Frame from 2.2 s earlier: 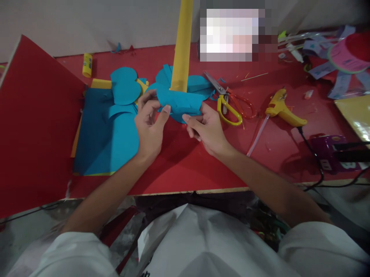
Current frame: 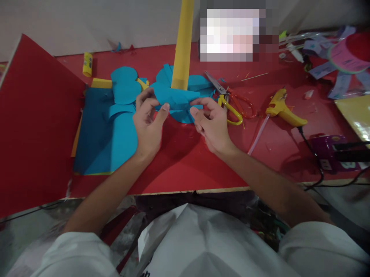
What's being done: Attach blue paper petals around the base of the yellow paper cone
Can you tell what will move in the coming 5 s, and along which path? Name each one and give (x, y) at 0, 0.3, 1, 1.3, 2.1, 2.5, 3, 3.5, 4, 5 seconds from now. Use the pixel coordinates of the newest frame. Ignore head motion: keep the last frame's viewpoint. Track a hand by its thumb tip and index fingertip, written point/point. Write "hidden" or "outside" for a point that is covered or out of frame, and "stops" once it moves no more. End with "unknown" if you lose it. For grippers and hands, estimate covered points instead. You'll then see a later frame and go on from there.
rolled blue paper cone: (179, 104) (180, 105) (182, 105) (179, 105) (184, 104) (183, 105) (185, 104) (179, 105) (178, 104) (180, 126)
left hand: (169, 107)/(163, 108) (171, 107)/(167, 111) (172, 108)/(167, 112) (169, 106)/(166, 109) (175, 111)/(172, 114) (174, 109)/(171, 113) (178, 113)/(172, 115) (169, 107)/(165, 110) (162, 104)/(160, 109) (180, 121)/(174, 125)
right hand: (191, 105)/(195, 107) (189, 106)/(194, 108) (196, 102)/(197, 116) (199, 100)/(196, 111) (186, 110)/(187, 105) (183, 113)/(184, 107) (184, 111)/(187, 107) (197, 102)/(194, 105) (208, 95)/(200, 113) (188, 110)/(179, 103)

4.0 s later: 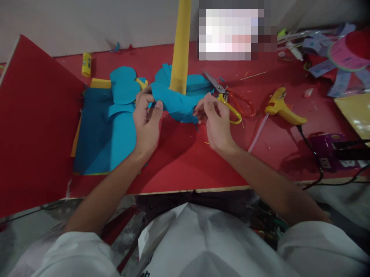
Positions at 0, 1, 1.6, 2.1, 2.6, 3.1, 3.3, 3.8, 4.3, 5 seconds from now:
rolled blue paper cone: (177, 104) (179, 125) (181, 120) (183, 112) (181, 113) stops
left hand: (162, 103)/(160, 109) (180, 121)/(173, 125) (172, 109)/(173, 93) (184, 124)/(179, 92) (185, 123)/(180, 95) (184, 122)/(180, 98) (185, 121)/(180, 99) (185, 121)/(180, 102) (185, 121)/(179, 103) (182, 117)/(180, 104)
right hand: (207, 94)/(199, 113) (188, 109)/(178, 102) (190, 107)/(191, 110) (194, 103)/(194, 106) (186, 110)/(187, 110) (185, 112)/(187, 112) (185, 111)/(186, 111) (185, 112)/(186, 112) (184, 113)/(185, 113) (187, 109)/(188, 111)

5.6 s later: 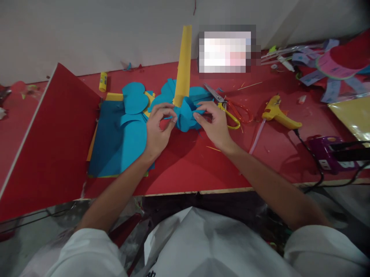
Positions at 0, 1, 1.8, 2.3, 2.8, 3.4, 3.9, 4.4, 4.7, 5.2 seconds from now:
left hand: (178, 117)/(176, 118) (186, 123)/(180, 112) (186, 124)/(179, 111) (188, 126)/(179, 107) (188, 126)/(179, 108) (187, 124)/(179, 107) (188, 125)/(180, 108) (186, 124)/(179, 107) (184, 121)/(175, 105) (181, 119)/(175, 112)
right hand: (193, 114)/(195, 115) (195, 112)/(193, 106) (187, 121)/(189, 117) (184, 126)/(187, 119) unknown

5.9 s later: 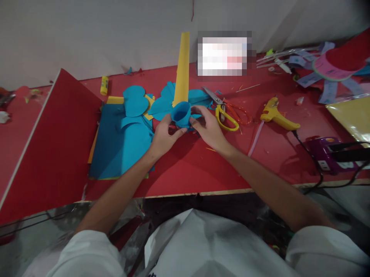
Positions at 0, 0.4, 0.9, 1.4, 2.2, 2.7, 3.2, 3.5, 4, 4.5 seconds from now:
rolled blue paper cone: (182, 115) (186, 117) (184, 119) (180, 126) (177, 124) (191, 124) (191, 123) (188, 122) (187, 118) (163, 6)
left hand: (188, 128)/(182, 116) (187, 125)/(182, 116) (188, 129)/(183, 117) (188, 130)/(183, 120) (184, 129)/(180, 115) (186, 132)/(188, 110) (185, 131)/(188, 124) (181, 127)/(184, 127) (178, 122)/(178, 125) (152, 24)/(150, 42)
right hand: (189, 118)/(188, 111) (188, 118)/(193, 117) (182, 128)/(186, 111) (187, 128)/(180, 124) (188, 128)/(181, 129) (201, 116)/(195, 122) (201, 118)/(194, 122) (202, 120)/(191, 117) (201, 112)/(201, 100) (201, 111)/(202, 101)

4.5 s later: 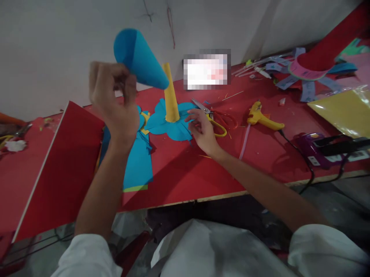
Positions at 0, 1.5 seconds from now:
rolled blue paper cone: (139, 60) (170, 95)
left hand: (132, 73)/(134, 82) (180, 83)/(173, 73)

